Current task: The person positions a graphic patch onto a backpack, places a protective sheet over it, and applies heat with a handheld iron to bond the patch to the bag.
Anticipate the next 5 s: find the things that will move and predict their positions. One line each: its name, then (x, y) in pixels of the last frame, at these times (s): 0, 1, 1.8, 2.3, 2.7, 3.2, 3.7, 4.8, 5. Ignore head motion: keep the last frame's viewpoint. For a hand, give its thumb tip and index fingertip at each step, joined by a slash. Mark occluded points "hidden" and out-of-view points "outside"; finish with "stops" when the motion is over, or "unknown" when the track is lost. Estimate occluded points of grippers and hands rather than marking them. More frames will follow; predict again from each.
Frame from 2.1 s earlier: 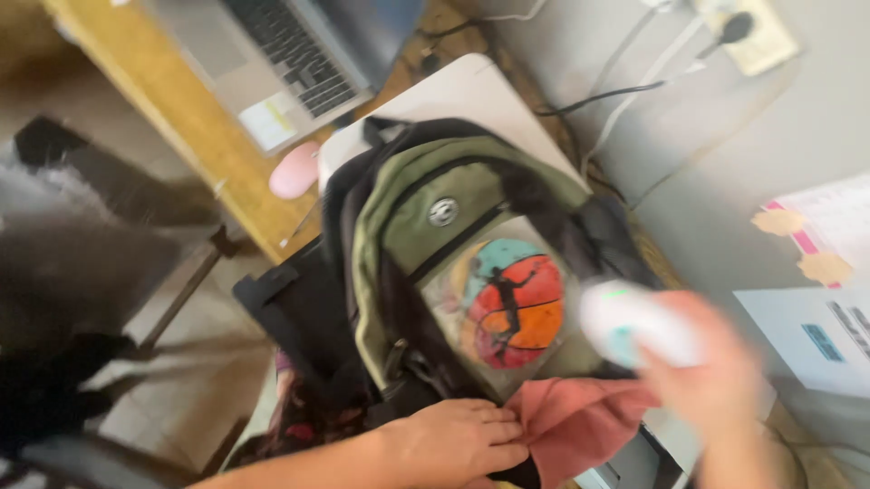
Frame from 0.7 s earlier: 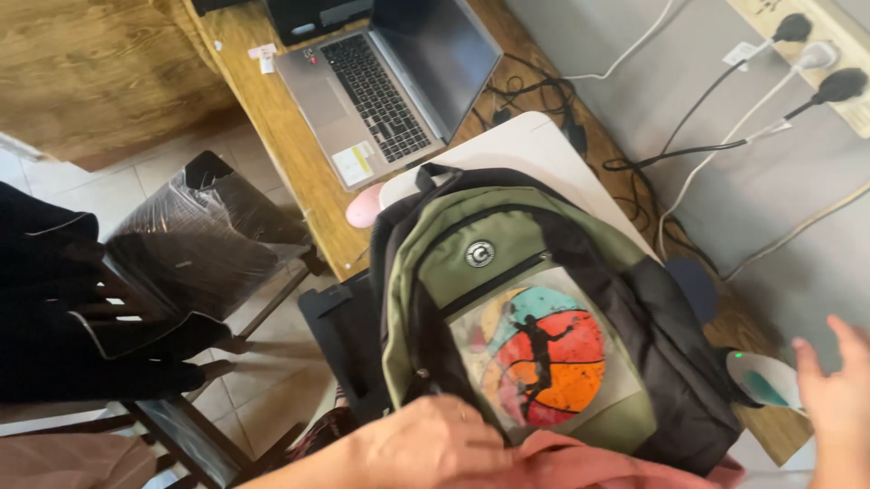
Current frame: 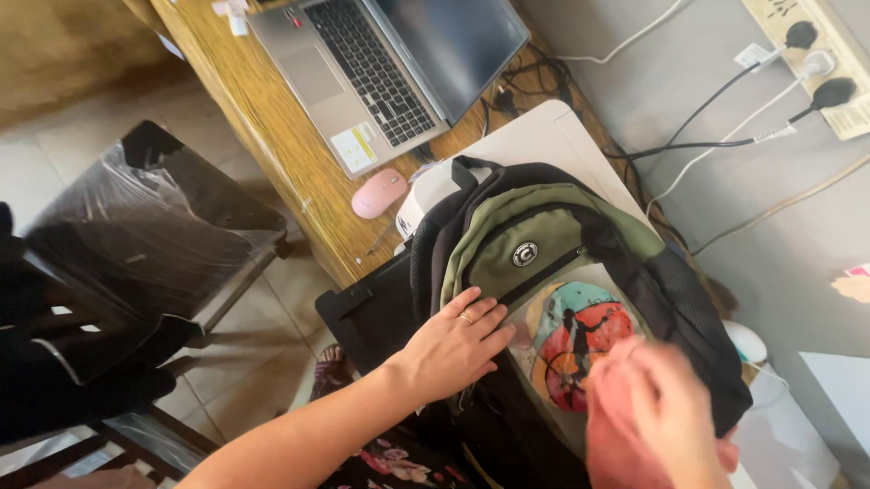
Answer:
pink cloth: (623, 428) (616, 395) (613, 395) (618, 394) (621, 394) (625, 411) (632, 408) (616, 375) (616, 375)
clear transfer film: (578, 346) (578, 346) (578, 346) (578, 346) (578, 346) (578, 346) (578, 346) (570, 327) (572, 328)
left hand: (494, 369)/(511, 328) (486, 351)/(512, 324) (487, 350)/(513, 324) (486, 350)/(513, 325) (486, 349)/(514, 323) (485, 347)/(514, 322) (486, 347)/(508, 315) (486, 338)/(493, 320) (486, 341)/(493, 322)
right hand: (625, 372)/(614, 370) (570, 301)/(547, 281) (567, 299)/(550, 281) (579, 303)/(569, 280) (580, 307)/(573, 282) (602, 313)/(596, 291) (612, 321)/(605, 293) (520, 331)/(529, 316) (543, 332)/(547, 319)

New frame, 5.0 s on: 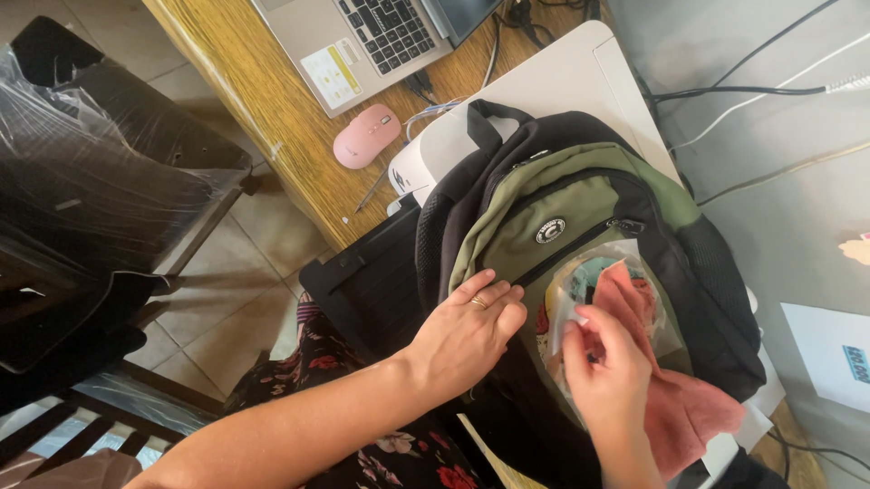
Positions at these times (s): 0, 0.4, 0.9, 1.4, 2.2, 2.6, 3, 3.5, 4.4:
right hand: (572, 324)/(579, 310) (595, 330)/(595, 322) (606, 337)/(607, 328) (611, 337)/(613, 329) (615, 341)/(618, 334) (615, 346)/(618, 340) (615, 348)/(618, 344) (620, 350)/(622, 347) (628, 353)/(630, 349)

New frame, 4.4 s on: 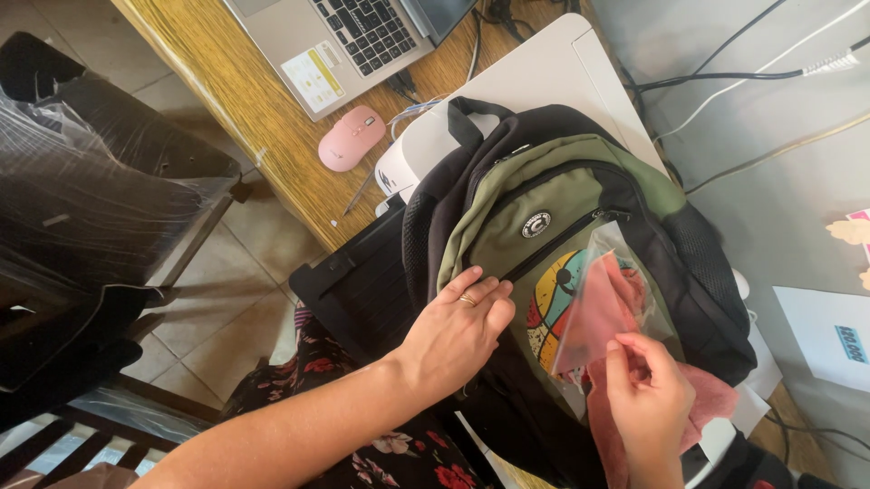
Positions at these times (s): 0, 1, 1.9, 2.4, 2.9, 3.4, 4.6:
clear transfer film: (601, 312) (602, 313) (603, 315) (607, 318) (608, 321) (615, 323) (636, 330)
right hand: (618, 344)/(620, 340) (624, 347)/(626, 343) (631, 350)/(633, 345) (641, 354)/(642, 350) (643, 356)/(645, 352) (657, 361)/(659, 357) (682, 374)/(686, 369)

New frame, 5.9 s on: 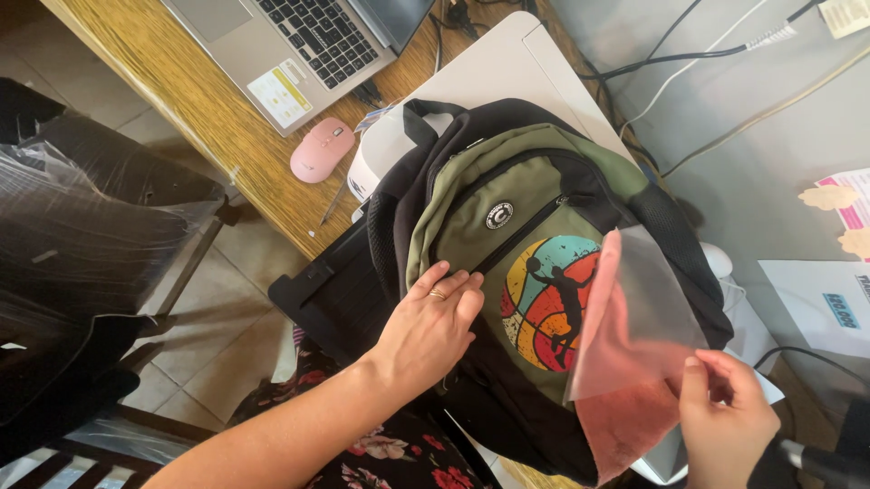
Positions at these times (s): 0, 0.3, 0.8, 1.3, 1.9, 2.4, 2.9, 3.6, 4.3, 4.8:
clear transfer film: (633, 319) (641, 322) (648, 324) (652, 327) (658, 331) (660, 333) (664, 334) (671, 337) (684, 340) (700, 345)
right hand: (699, 361)/(702, 353) (709, 365)/(712, 356) (720, 367)/(723, 359) (725, 372)/(730, 364) (732, 377)/(735, 370) (737, 380)/(743, 373) (742, 383)/(746, 375) (752, 386)/(756, 377) (767, 395)/(772, 386) (779, 403)/(784, 394)

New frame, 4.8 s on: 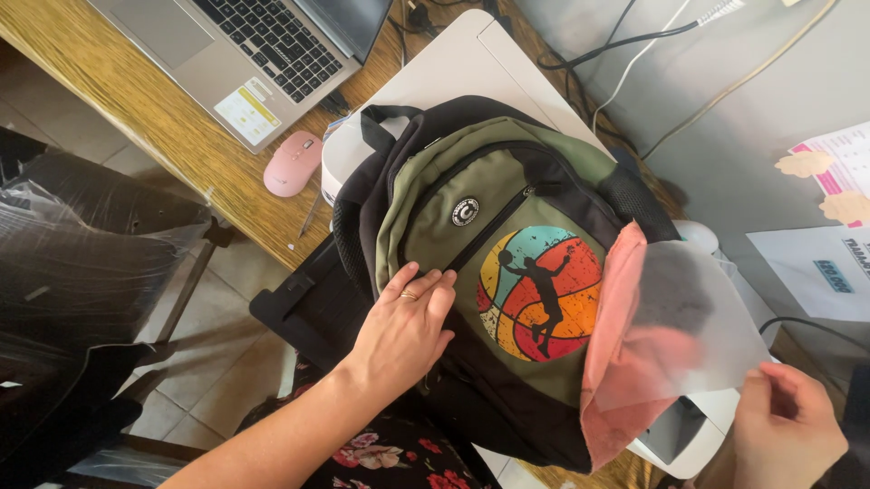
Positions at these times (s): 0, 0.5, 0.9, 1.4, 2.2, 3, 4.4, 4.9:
pink cloth: (628, 359) (628, 359) (628, 359) (628, 359) (692, 353) (690, 377) stops
clear transfer film: (680, 325) (688, 328) (711, 332) (775, 359) hidden hidden hidden hidden
left hand: (445, 335)/(447, 293) (445, 335)/(448, 294) (445, 336)/(448, 292) (452, 336)/(455, 291) (516, 393)/(521, 377) (382, 255)/(410, 219) (552, 355)/(576, 281) (546, 359)/(574, 278)
right hand: (760, 376)/(764, 366) (770, 381)/(773, 373) (796, 393)/(802, 384) (859, 433)/(852, 440) (761, 380)/(768, 363) (681, 310)/(701, 294) (568, 357)/(591, 307) (564, 367)/(584, 315)

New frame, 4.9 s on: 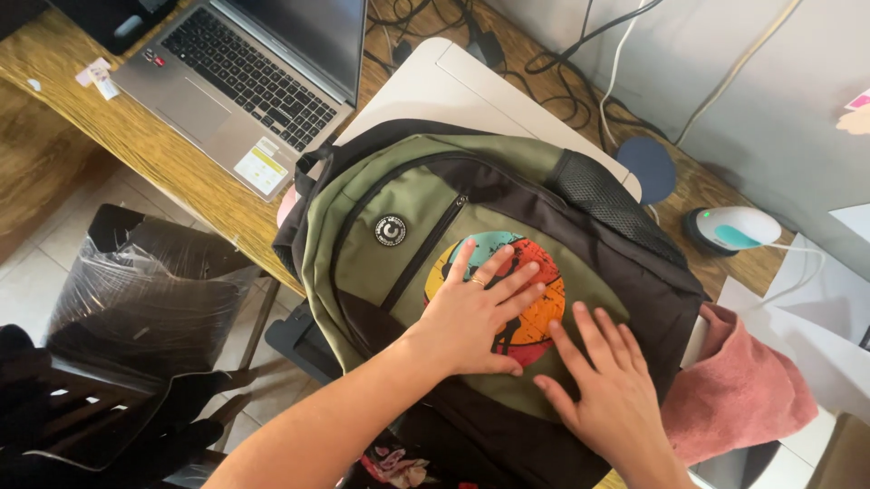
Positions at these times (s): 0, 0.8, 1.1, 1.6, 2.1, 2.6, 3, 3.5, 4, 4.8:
left hand: (521, 375)/(543, 286) (522, 408)/(548, 330) (511, 401)/(529, 318) (443, 350)/(433, 267) (440, 352)/(429, 270) (439, 351)/(430, 270) (438, 352)/(429, 271) (438, 356)/(428, 272) (426, 353)/(414, 272) (426, 358)/(434, 265)
right hand: (539, 383)/(553, 326) (540, 367)/(569, 309) (533, 380)/(550, 318) (527, 384)/(542, 323) (531, 380)/(556, 315) (514, 387)/(541, 314) (512, 376)/(536, 308) (511, 381)/(530, 316) (510, 382)/(546, 314) (431, 322)/(448, 260)

